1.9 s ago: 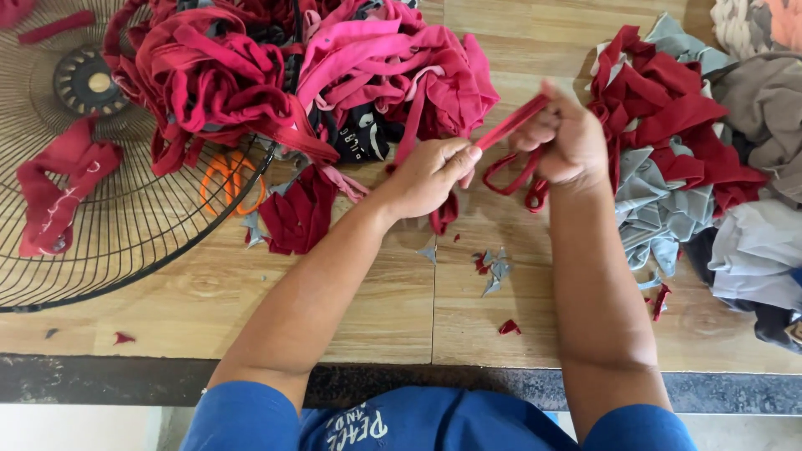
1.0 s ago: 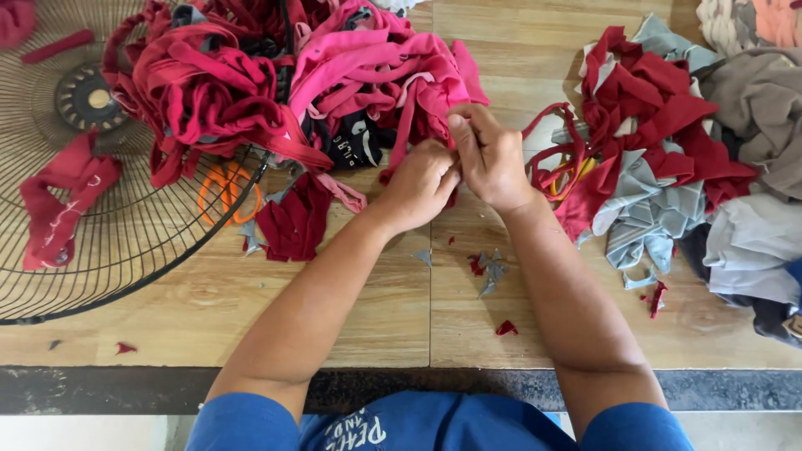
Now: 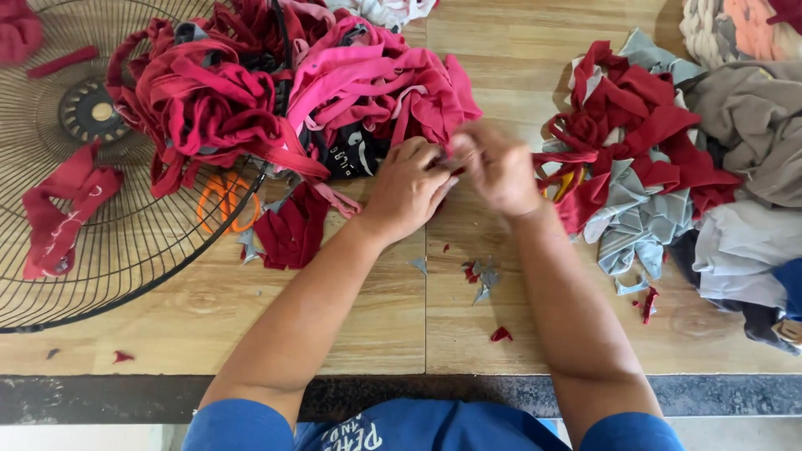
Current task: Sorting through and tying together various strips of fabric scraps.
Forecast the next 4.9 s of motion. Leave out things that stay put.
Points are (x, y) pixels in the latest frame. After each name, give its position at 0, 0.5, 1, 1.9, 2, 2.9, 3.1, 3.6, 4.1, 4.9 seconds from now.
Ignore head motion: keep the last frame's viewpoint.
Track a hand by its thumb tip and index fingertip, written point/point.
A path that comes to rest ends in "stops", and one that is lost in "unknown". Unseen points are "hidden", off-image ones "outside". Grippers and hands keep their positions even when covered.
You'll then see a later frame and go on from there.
red fabric strip: (551, 158) (482, 164) (490, 134) (475, 159) (458, 151) (446, 135) (424, 146) (460, 157) (445, 163) (307, 57)
left hand: (453, 179)/(446, 177) (453, 179)/(448, 178) (413, 137)/(405, 156) (386, 111)/(400, 93) (441, 149)/(432, 98) (388, 104)/(400, 119) (369, 100)/(380, 114) (447, 129)/(445, 173) (424, 131)/(424, 129) (308, 48)/(312, 30)
right hand: (463, 138)/(461, 133) (517, 113)/(518, 104) (604, 98)/(602, 108) (565, 111)/(558, 105) (504, 123)/(493, 120) (405, 169)/(421, 185) (431, 148)/(443, 180) (477, 122)/(495, 157) (527, 129)/(543, 115) (517, 115)/(514, 102)

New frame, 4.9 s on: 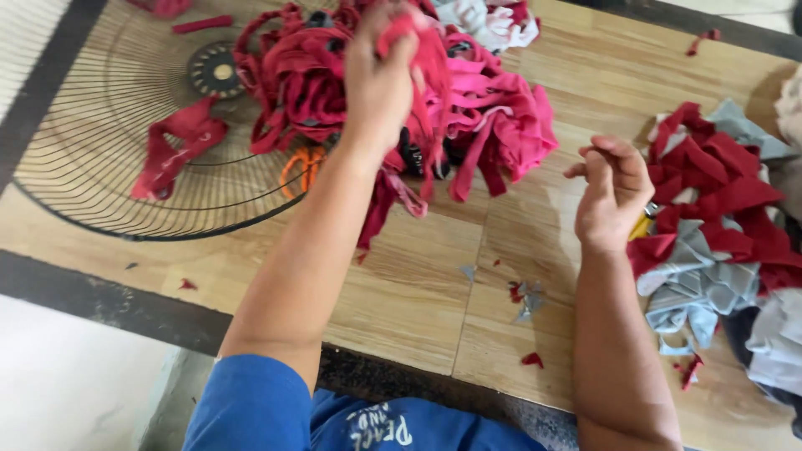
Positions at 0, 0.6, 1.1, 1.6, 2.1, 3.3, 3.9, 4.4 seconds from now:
wide red fabric strip: hidden hidden (676, 172) (632, 153) (531, 148) (479, 158) (497, 173) (495, 174)
left hand: (422, 55)/(432, 39) (419, 51)/(398, 20) (527, 170)/(526, 156) (560, 195)/(578, 143) (468, 110)/(469, 103) (434, 176)/(460, 157) (482, 171)/(492, 159) (480, 164)/(486, 141)
right hand: (597, 155)/(597, 142) (567, 172)/(569, 162) (642, 190)/(661, 191) (589, 163)/(589, 158) (585, 183)/(587, 158) (463, 183)/(463, 176) (504, 174)/(501, 168) (511, 169)/(504, 170)

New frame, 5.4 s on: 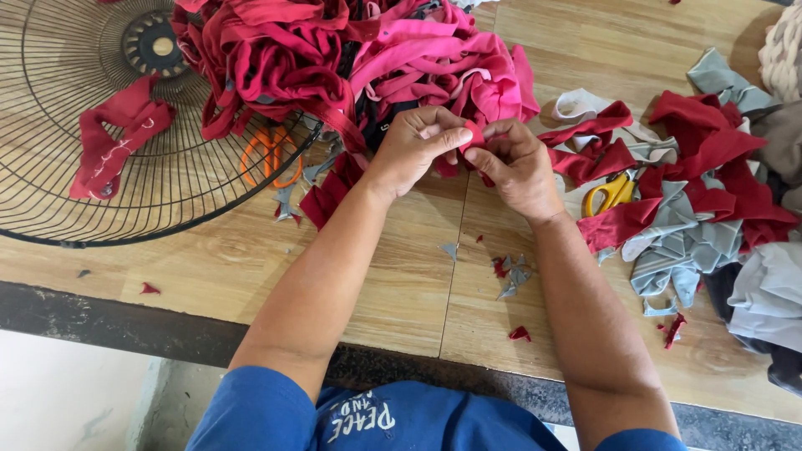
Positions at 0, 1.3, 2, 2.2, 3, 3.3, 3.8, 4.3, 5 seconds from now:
wide red fabric strip: (471, 138) (478, 143) (480, 143) (479, 146) (481, 148) (478, 149) (465, 136) (528, 155) (520, 156)
left hand: (470, 135)/(469, 127) (476, 138)/(474, 131) (474, 129)/(475, 129) (477, 134)/(477, 131) (488, 137)/(488, 133) (489, 139)/(489, 139) (425, 90)/(424, 98) (407, 97)/(399, 82) (410, 98)/(400, 83)
right hand: (467, 152)/(480, 135) (487, 132)/(480, 137) (495, 129)/(488, 124) (488, 131)/(484, 131) (494, 128)/(490, 128) (492, 129)/(488, 130) (486, 139)/(486, 153) (685, 103)/(680, 132) (548, 180)/(529, 172)

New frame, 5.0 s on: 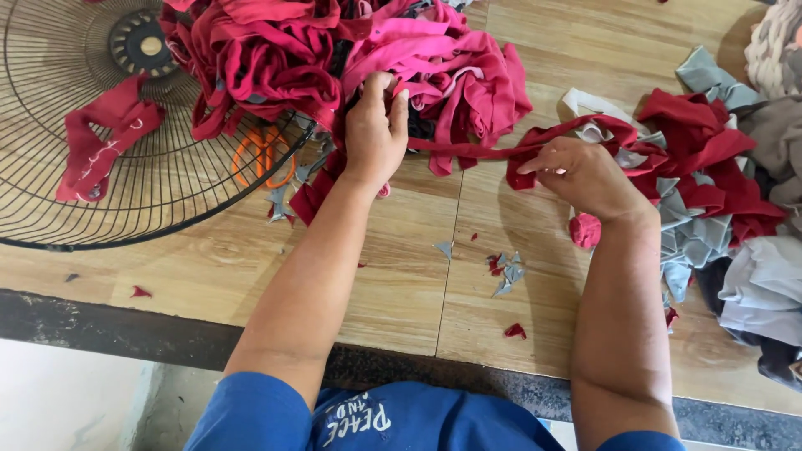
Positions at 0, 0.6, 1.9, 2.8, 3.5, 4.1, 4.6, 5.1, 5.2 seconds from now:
wide red fabric strip: (514, 154) (566, 163) (477, 147) (462, 142) (473, 149) (474, 156) (470, 149) (476, 146) (478, 146)
left hand: (403, 97)/(393, 82) (407, 104)/(401, 89) (466, 136)/(455, 134) (460, 127)/(449, 125) (462, 137)/(461, 127) (466, 122)/(465, 122) (468, 122)/(468, 122) (473, 131)/(477, 128) (475, 133)/(479, 129)
right hand: (541, 178)/(523, 171) (789, 132)/(793, 131) (495, 134)/(492, 132) (466, 149)/(464, 139) (478, 148)/(482, 143) (494, 136)/(489, 131) (479, 144)/(485, 139) stops

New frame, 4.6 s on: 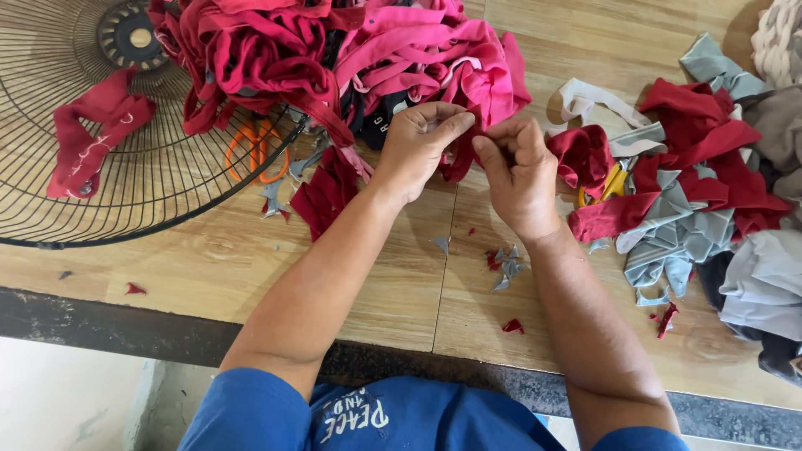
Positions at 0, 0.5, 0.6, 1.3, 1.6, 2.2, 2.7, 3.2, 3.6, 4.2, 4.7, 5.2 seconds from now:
wide red fabric strip: (471, 143) (477, 140) (479, 140) (476, 146) (473, 145) (480, 141) (491, 148) (482, 148) stops
left hand: (469, 115)/(469, 115) (474, 125)/(479, 121) (476, 126)/(480, 122) (475, 131)/(478, 123) (471, 126)/(475, 127) (476, 134)/(481, 125) (480, 139)/(490, 136) (473, 140)/(485, 129) (475, 131)/(483, 126) (468, 147)/(474, 146) (469, 136)/(477, 136) (479, 133)/(487, 131)
right hand: (480, 138)/(487, 133) (482, 138)/(488, 135) (484, 138)/(490, 136) (481, 142)/(492, 134) (472, 138)/(475, 132) (485, 141)/(489, 132) (495, 142)/(495, 138) (491, 141)/(491, 134) (492, 142)/(488, 134) (481, 154)/(479, 148) (486, 142)/(486, 141) (486, 132)/(496, 131)

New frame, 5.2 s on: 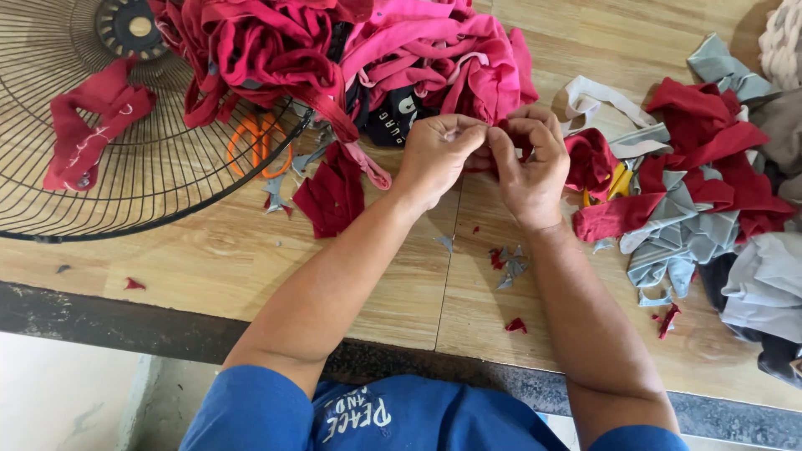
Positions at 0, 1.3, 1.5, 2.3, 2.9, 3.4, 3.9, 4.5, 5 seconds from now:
left hand: (484, 131)/(492, 129) (476, 113)/(479, 125) (478, 117)/(477, 130) (482, 126)/(486, 122) (478, 130)/(484, 120) (484, 133)/(483, 119) (485, 135)/(481, 120) (485, 132)/(478, 115) (476, 131)/(487, 126)
right hand: (492, 130)/(501, 130) (506, 125)/(510, 126) (508, 126)/(514, 118) (486, 136)/(491, 130) (501, 130)/(498, 131) (513, 133)/(504, 129) (502, 142)/(502, 133) (506, 135)/(502, 130) (506, 134)/(499, 131)

